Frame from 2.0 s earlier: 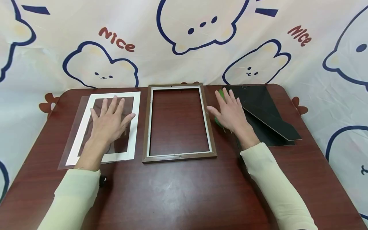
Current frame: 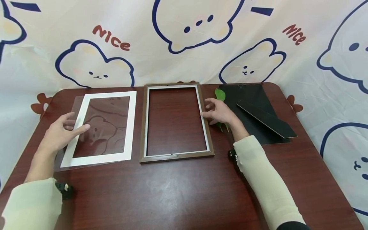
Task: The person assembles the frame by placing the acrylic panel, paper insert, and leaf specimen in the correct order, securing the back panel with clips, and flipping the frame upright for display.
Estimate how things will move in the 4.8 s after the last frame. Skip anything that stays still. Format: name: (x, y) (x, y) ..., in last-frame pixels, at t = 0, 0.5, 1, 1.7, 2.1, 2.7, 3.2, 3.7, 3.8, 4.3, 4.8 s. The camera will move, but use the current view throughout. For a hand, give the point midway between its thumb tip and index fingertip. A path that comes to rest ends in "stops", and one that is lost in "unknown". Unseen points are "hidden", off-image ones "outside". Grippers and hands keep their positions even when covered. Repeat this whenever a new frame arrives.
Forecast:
clear acrylic panel: (96, 128) (96, 128) (96, 128) (96, 127) (94, 127) (101, 123) (99, 119) (123, 119) (128, 119) (142, 121) (157, 120)
left hand: (74, 119) (68, 120) (68, 122) (69, 126) (64, 128) (67, 121) (66, 118) (90, 115) (95, 115) (111, 115) (124, 115)

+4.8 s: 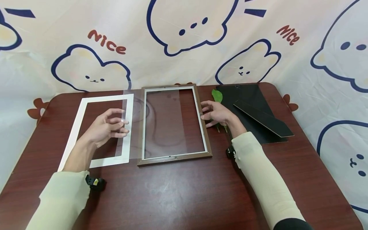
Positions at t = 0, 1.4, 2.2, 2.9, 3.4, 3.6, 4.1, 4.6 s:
clear acrylic panel: (154, 123) (169, 122) (172, 122) stops
left hand: (121, 117) (139, 114) (141, 114) stops

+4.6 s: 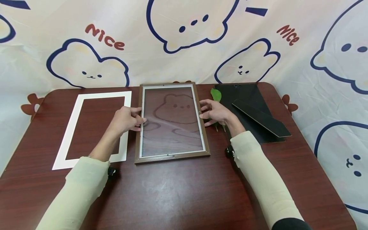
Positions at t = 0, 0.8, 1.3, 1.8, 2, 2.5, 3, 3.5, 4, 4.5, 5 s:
left hand: (140, 114) (142, 115) (143, 116) (142, 117) (142, 116) (140, 115) (129, 115) (113, 115) (102, 114) (86, 114) (74, 115)

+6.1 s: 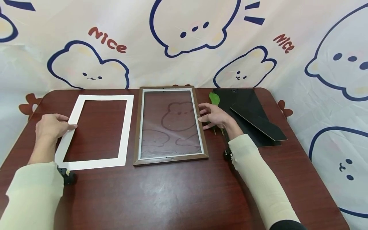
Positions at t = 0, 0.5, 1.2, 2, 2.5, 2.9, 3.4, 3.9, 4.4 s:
white paper mat insert: (98, 130) (101, 130) (109, 125) (120, 118) (136, 119) (146, 119) (158, 121) (162, 121) (166, 121)

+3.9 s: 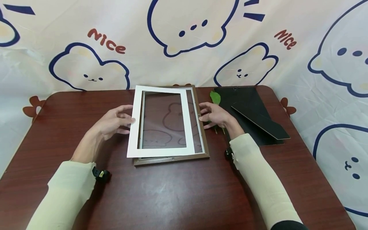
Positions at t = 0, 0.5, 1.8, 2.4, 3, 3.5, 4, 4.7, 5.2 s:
white paper mat insert: (163, 121) (166, 121) (170, 121) stops
left hand: (130, 113) (133, 114) (140, 116) (141, 119) (136, 115) stops
right hand: (195, 111) (195, 111) (195, 111) (195, 111) (196, 111) (206, 103) (214, 104) (213, 111) (213, 109)

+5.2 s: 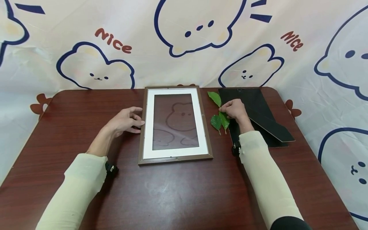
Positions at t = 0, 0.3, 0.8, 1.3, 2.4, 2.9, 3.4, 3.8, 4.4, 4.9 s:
light green leaf: (215, 98) (215, 96) (209, 92) (198, 94) (179, 98) (170, 98) (167, 101) (165, 98) (164, 103) (164, 102)
right hand: (217, 110) (216, 108) (212, 104) (205, 106) (187, 108) (179, 107) (176, 108) (177, 107) (175, 109) (173, 109)

